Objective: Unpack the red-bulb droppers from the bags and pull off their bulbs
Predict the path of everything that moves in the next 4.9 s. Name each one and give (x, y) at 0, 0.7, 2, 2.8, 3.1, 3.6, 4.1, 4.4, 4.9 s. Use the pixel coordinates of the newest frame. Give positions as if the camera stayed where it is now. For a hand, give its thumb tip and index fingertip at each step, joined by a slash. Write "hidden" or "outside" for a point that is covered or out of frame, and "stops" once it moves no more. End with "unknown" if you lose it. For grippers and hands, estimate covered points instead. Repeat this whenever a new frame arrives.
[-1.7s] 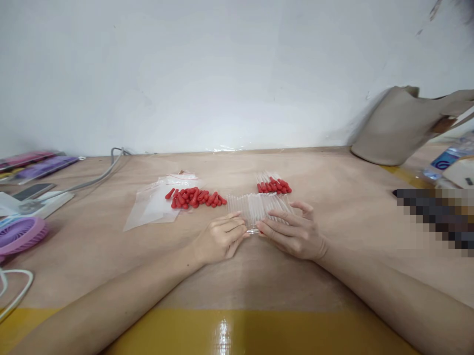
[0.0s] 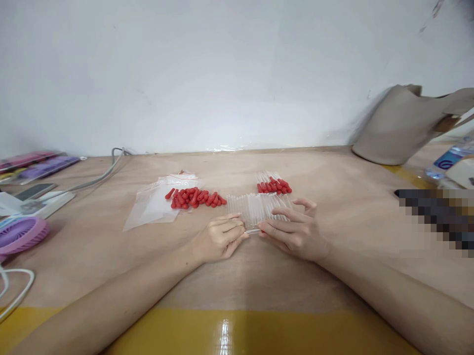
red rubber bulb: (263, 232) (271, 225) (295, 199) stops
clear glass dropper tube: (252, 231) (254, 226) (233, 210) hidden hidden hidden hidden hidden hidden
red rubber bulb: (287, 187) (287, 187) (287, 187) (289, 171) (272, 208) (266, 223) (263, 230) (277, 220) (300, 191)
clear glass dropper tube: hidden hidden hidden (278, 166) (254, 202) (254, 223) (253, 229) (243, 218) (231, 196)
left hand: (245, 236)/(246, 237) (239, 228)/(242, 227) (233, 227)/(238, 215) (230, 220)/(236, 215) (235, 218)/(246, 205) (248, 226)/(252, 220) (246, 232)/(250, 230) (232, 221)/(237, 218) (225, 203)/(233, 198)
right hand: (264, 229)/(262, 228) (282, 217)/(276, 219) (294, 187)/(295, 187) (294, 173)/(291, 174) (280, 212)/(274, 208) (262, 228)/(259, 216) (266, 228)/(261, 228) (281, 216)/(276, 215) (301, 193)/(303, 193)

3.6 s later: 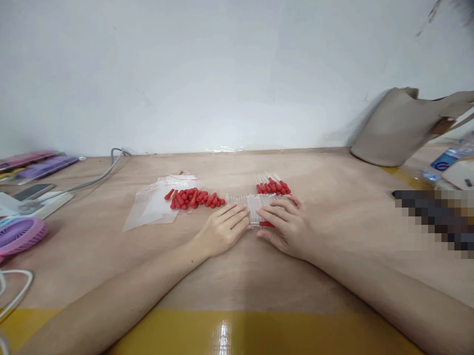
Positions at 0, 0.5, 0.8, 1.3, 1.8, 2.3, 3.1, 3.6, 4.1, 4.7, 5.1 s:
red rubber bulb: (266, 224) (263, 231) (277, 221) (300, 192) (298, 198) stops
clear glass dropper tube: (253, 224) (253, 230) (243, 219) (230, 196) (231, 201) hidden hidden hidden hidden hidden hidden
red rubber bulb: hidden hidden hidden hidden hidden hidden (270, 180) (263, 222) (259, 227) (260, 230) (262, 231)
clear glass dropper tube: hidden hidden hidden hidden hidden hidden (259, 175) (249, 221) (250, 226) stops
left hand: (248, 226)/(252, 220) (245, 233)/(249, 231) (232, 222)/(237, 219) (225, 204)/(232, 199) (236, 216)/(238, 206) (237, 218)/(238, 207) (235, 215)/(239, 201) (245, 225)/(248, 218) (248, 229)/(250, 225) (246, 231)/(248, 230) (243, 232)/(245, 231)
right hand: (262, 229)/(259, 217) (265, 229)/(261, 229) (280, 217)/(275, 216) (301, 194)/(302, 194) (301, 192)/(300, 196) (292, 184)/(290, 185) (275, 185)/(275, 186) (269, 224)/(265, 220) (258, 227)/(256, 225) (263, 230)/(259, 228) (265, 228)/(261, 227)

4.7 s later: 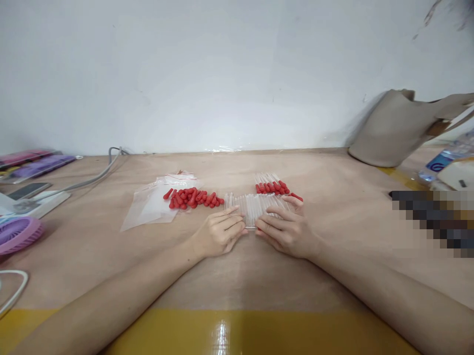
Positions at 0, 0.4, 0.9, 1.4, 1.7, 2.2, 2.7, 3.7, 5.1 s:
red rubber bulb: (258, 230) (261, 230) (279, 221) (298, 192) (296, 194) (296, 196) hidden hidden hidden
clear glass dropper tube: (250, 228) (250, 228) (240, 218) (231, 194) (231, 197) hidden hidden hidden hidden
red rubber bulb: hidden hidden hidden hidden hidden hidden (276, 185) (266, 216) (303, 185)
clear glass dropper tube: hidden hidden hidden hidden hidden hidden (267, 178) (251, 215) (238, 195)
left hand: (245, 231)/(247, 230) (242, 232)/(244, 231) (232, 222)/(234, 220) (227, 204)/(237, 197) (231, 208)/(239, 204) (242, 222)/(244, 206) (233, 222)/(240, 213) (240, 218)/(250, 211) (228, 206)/(235, 201)
right hand: (262, 230)/(258, 228) (264, 228)/(260, 226) (283, 215)/(277, 215) (297, 195)/(297, 193) (294, 196)/(295, 195) (295, 193)/(295, 194) (272, 186)/(274, 189) (274, 216)/(272, 217) (303, 189)/(302, 186)

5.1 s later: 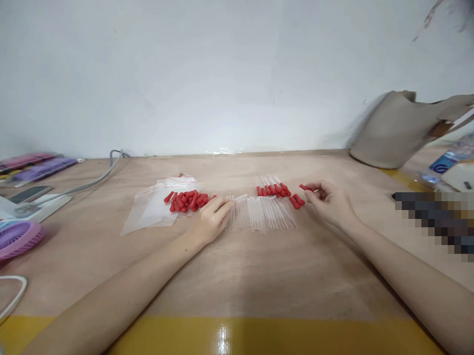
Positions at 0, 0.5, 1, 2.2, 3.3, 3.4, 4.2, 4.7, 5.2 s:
red rubber bulb: (304, 187) (298, 200) hidden hidden hidden hidden hidden hidden hidden
red rubber bulb: hidden hidden hidden (262, 220) (264, 233) (265, 233) (302, 194) (302, 195) hidden
clear glass dropper tube: hidden hidden hidden (249, 219) (254, 232) (254, 231) (232, 201) hidden hidden
left hand: (228, 209)/(236, 204) (236, 219)/(244, 219) (237, 223)/(241, 215) (242, 224)/(252, 212) (246, 234)/(248, 231) (243, 232)/(245, 229) (231, 209)/(239, 204) (247, 236)/(248, 212) (244, 228)/(246, 211)
right hand: (305, 192)/(303, 188) (293, 201)/(294, 200) (294, 194)/(294, 193) (273, 220)/(265, 220) (267, 232)/(261, 230) (271, 229)/(264, 228) (304, 195)/(303, 195) (303, 191)/(301, 194) (298, 189)/(296, 188)

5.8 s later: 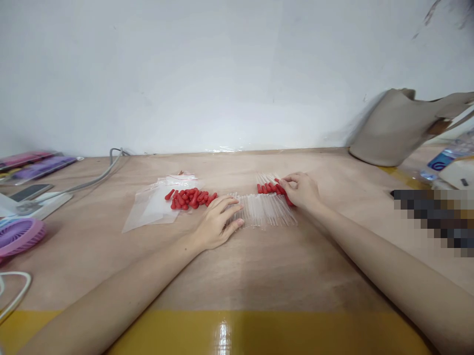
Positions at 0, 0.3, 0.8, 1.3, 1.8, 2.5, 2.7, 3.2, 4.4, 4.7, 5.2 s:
red rubber bulb: (281, 182) (274, 204) (265, 222) (263, 224) (292, 205) (303, 185) (299, 189) (303, 193) hidden hidden hidden
clear glass dropper tube: (271, 177) (256, 198) (255, 223) (254, 223) (242, 211) (240, 201) (244, 202) hidden hidden hidden hidden
red rubber bulb: hidden hidden hidden hidden hidden hidden hidden hidden (281, 182) (269, 220) (269, 224)
clear glass dropper tube: hidden hidden hidden hidden hidden hidden hidden hidden (267, 173) (254, 221) (255, 223)
left hand: (241, 220)/(245, 209) (237, 214)/(245, 198) (249, 225)/(252, 220) (248, 225)/(252, 224) (233, 216)/(237, 213) (238, 212)/(248, 206) (243, 216)/(251, 208) (251, 235)/(253, 210) (241, 217)/(246, 201) (245, 219)/(256, 208) (248, 224)/(253, 218)
right hand: (281, 180)/(280, 184) (282, 208)/(275, 203) (263, 228)/(257, 216) (266, 225)/(260, 222) (292, 205)/(289, 201) (303, 188)/(302, 185) (299, 189)/(298, 187) (306, 185)/(303, 188) (284, 187)/(285, 189) (278, 221)/(277, 223) (266, 228)/(266, 219)

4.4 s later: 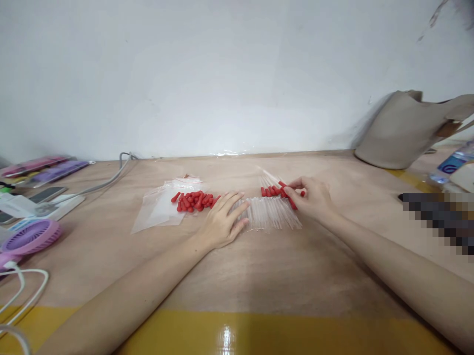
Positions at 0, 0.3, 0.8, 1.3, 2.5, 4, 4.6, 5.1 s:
red rubber bulb: (284, 185) (273, 223) (273, 226) (268, 231) (311, 181) hidden hidden hidden
clear glass dropper tube: (271, 177) (258, 224) (259, 226) (259, 229) (240, 195) hidden hidden hidden
glass dropper with red bulb: hidden hidden hidden hidden hidden (285, 188) (280, 185) (264, 217)
left hand: (245, 220)/(250, 204) (249, 222)/(259, 211) (252, 227)/(257, 221) (253, 231)/(256, 229) (231, 203)/(239, 195) (248, 225)/(250, 204) (242, 212)/(238, 186) (250, 219)/(257, 213)
right hand: (287, 190)/(289, 192) (282, 224)/(281, 226) (270, 231)/(269, 222) (269, 230)/(267, 228) (311, 185)/(307, 178) (287, 188)/(290, 191) (291, 191)/(290, 192) (279, 217)/(278, 218)

